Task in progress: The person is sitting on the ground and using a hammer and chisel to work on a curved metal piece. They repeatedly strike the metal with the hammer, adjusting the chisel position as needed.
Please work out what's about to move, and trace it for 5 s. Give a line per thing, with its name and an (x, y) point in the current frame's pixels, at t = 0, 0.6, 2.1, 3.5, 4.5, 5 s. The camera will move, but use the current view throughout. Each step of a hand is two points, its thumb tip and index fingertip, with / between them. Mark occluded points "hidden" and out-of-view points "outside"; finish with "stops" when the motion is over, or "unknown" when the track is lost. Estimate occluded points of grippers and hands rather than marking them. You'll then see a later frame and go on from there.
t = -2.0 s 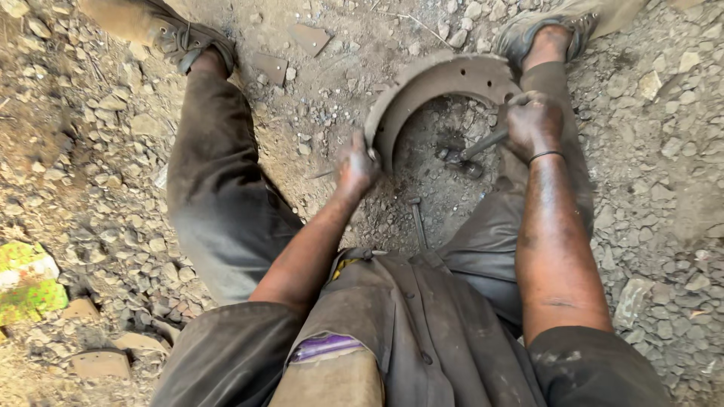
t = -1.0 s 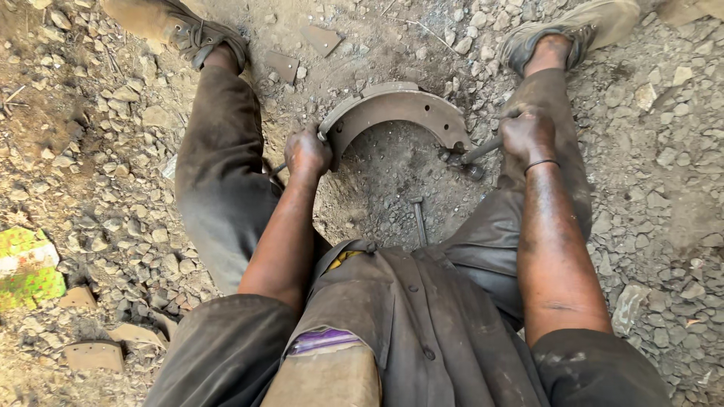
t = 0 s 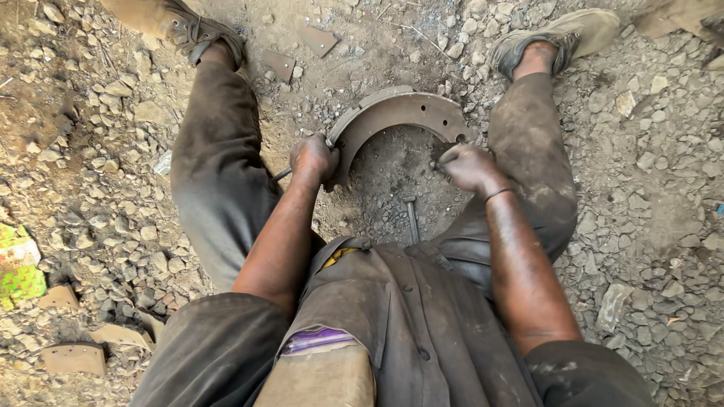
curved metal brake shoe: (387, 110) (387, 116) (363, 120) stops
ball-peen hammer with metal handle: (450, 158) (438, 182) (442, 179) (439, 181) (434, 139) (392, 159)
steel chisel: (301, 161) (305, 165) (328, 118) (337, 132) (348, 125) (340, 109)
worn brake lining piece: (342, 122) (346, 127) (347, 157) stops
left hand: (336, 152)/(323, 146) (336, 162)/(328, 155) (334, 115)/(342, 103) (342, 135)/(348, 126) (359, 140)/(364, 142) (350, 127)/(357, 128)
right hand: (452, 169)/(444, 162) (421, 196)/(412, 185) (434, 179)/(434, 176) (430, 183)/(429, 185) (434, 198)/(431, 150) (402, 182)/(399, 186)

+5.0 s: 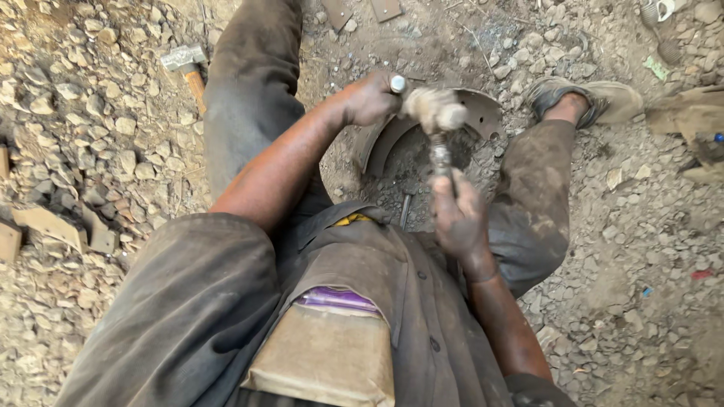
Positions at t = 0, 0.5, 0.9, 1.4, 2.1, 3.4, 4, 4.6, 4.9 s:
ball-peen hammer with metal handle: (440, 155) (676, 127) (451, 135) (652, 150) hidden (441, 137) (452, 142) (403, 95) (424, 76)
steel chisel: (397, 87) (416, 102) (406, 95) (409, 97) (410, 94) (368, 67) (374, 81) (377, 87) (376, 88)
left hand: (398, 108)/(405, 112) (408, 117)/(413, 125) (404, 110)/(405, 119) (414, 113)/(420, 113) (409, 107)/(411, 104) (379, 80)/(378, 77) (386, 87)/(381, 88) (386, 95)/(385, 98) (385, 97)/(386, 97)
right hand: (442, 180)/(433, 182) outside (457, 165)/(445, 183) outside unknown

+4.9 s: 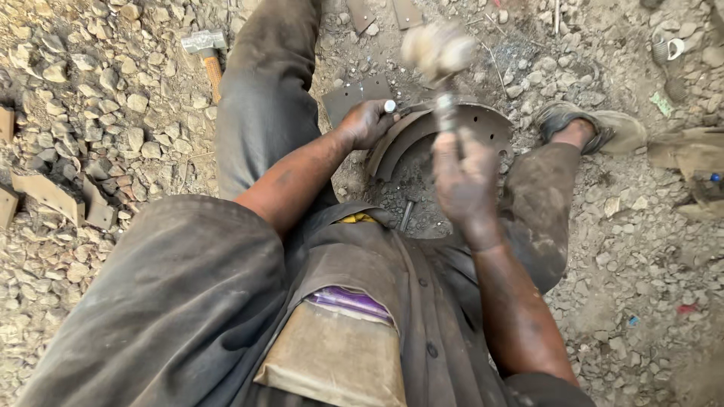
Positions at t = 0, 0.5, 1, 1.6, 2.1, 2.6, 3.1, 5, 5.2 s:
ball-peen hammer with metal handle: (445, 107) (408, 135) (420, 135) (421, 146) (425, 154) (447, 168) (444, 172) (423, 209) (421, 212)
steel chisel: (389, 109) (385, 112) (393, 118) (397, 122) (397, 119) (378, 102) (389, 90) outside outside
worn brake lining piece: (382, 143) (382, 143) (382, 143) (382, 143) (382, 143) (382, 143) (401, 125) outside outside
left hand: (398, 119)/(398, 119) (398, 123)/(400, 117) (405, 126)/(406, 123) (405, 130)/(412, 126) (399, 125)/(404, 116) (387, 111)/(386, 112) (401, 94)/(398, 95) outside outside
right hand: (446, 137)/(439, 159) (412, 150)/(418, 166) (423, 145)/(425, 156) (421, 161)/(423, 183) (422, 169)/(426, 191) (439, 186)/(440, 208) (436, 188)/(436, 212) (408, 205)/(413, 222) (405, 206)/(411, 221)

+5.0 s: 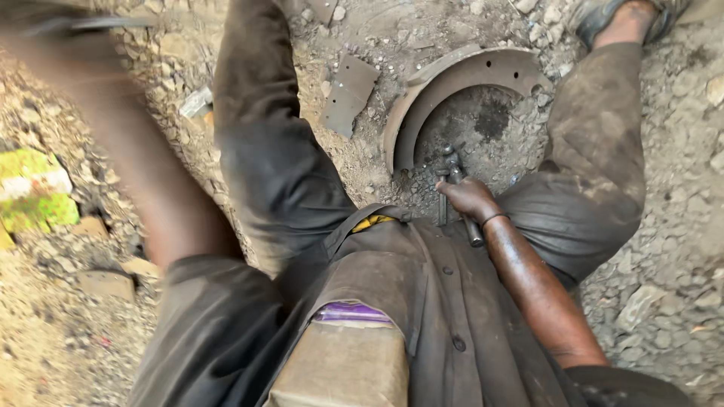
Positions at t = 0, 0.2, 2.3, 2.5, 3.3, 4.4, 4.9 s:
ball-peen hammer with metal handle: (458, 181) (457, 186) (448, 186) (447, 183) (446, 183) (448, 179) outside
steel chisel: (107, 24) (51, 55) (318, 29) (127, 27) (428, 16) (463, 20) (489, 14)
broken brake lining piece with holes: (350, 95) (350, 95) (362, 52) hidden hidden hidden hidden
left hand: outside outside (324, 38)/(330, 38) (27, 26)/(74, 46) outside/(435, 18) (500, 20)/(484, 41) (528, 27)/(494, 38)
right hand: (439, 184)/(452, 198) (436, 186)/(450, 197) (429, 197)/(447, 197) (428, 198)/(440, 198) (426, 196)/(439, 194) (435, 176)/(436, 180) (720, 120)/(692, 92)

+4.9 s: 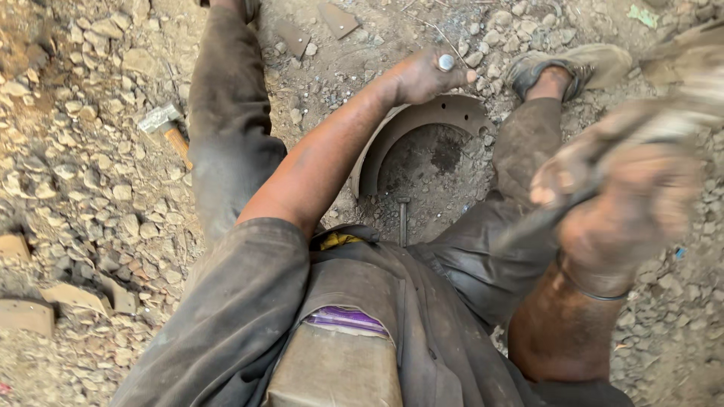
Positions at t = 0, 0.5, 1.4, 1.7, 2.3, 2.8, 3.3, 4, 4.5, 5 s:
ball-peen hammer with metal handle: (633, 141) (496, 91) (533, 82) (465, 92) (454, 124) (442, 185) (418, 211) stops
steel chisel: (446, 64) (454, 62) (446, 64) (443, 67) (409, 94) (329, 102) (371, 111) (374, 111) (363, 107) (376, 109)
left hand: (478, 78)/(450, 84) (476, 75)/(475, 72) (461, 76)/(452, 80) (466, 72)/(469, 59) (435, 87)/(432, 65) (343, 74)/(338, 82) (393, 107)/(381, 115) (397, 110)/(388, 116) (372, 117)/(360, 103) (383, 119)/(386, 120)
right hand: (632, 159)/(611, 136) (491, 112)/(475, 130) (529, 117)/(499, 136) (470, 104)/(463, 129) (449, 130)/(452, 153) (434, 193)/(435, 207) (416, 224)/(423, 224) stops

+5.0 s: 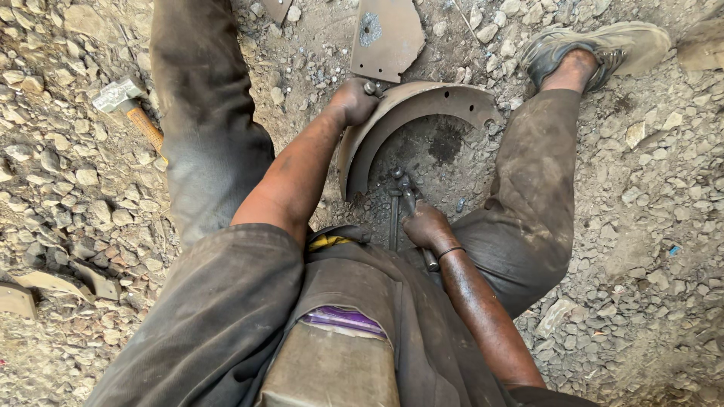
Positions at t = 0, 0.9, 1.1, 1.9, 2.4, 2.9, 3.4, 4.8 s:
ball-peen hammer with metal handle: (409, 201) (410, 201) (410, 200) (428, 192) (433, 89) (448, 164) (411, 201) (407, 205)
steel chisel: (370, 89) (350, 52) (370, 56) (406, 52) (403, 60) (352, 38) (335, 93) (334, 53)
left hand: (377, 101)/(380, 102) (369, 49)/(375, 44) (387, 43)/(398, 35) (413, 64)/(425, 70) (410, 70)/(415, 78) (372, 38)/(378, 36) (359, 88)/(343, 99) (347, 55)/(305, 40)
right hand: (406, 220)/(412, 221) (406, 218)/(415, 218) (404, 217)/(415, 217) (419, 200)/(420, 195) (419, 103)/(419, 115) (435, 182)/(438, 187) (406, 213)/(415, 216) (407, 227)/(410, 228)

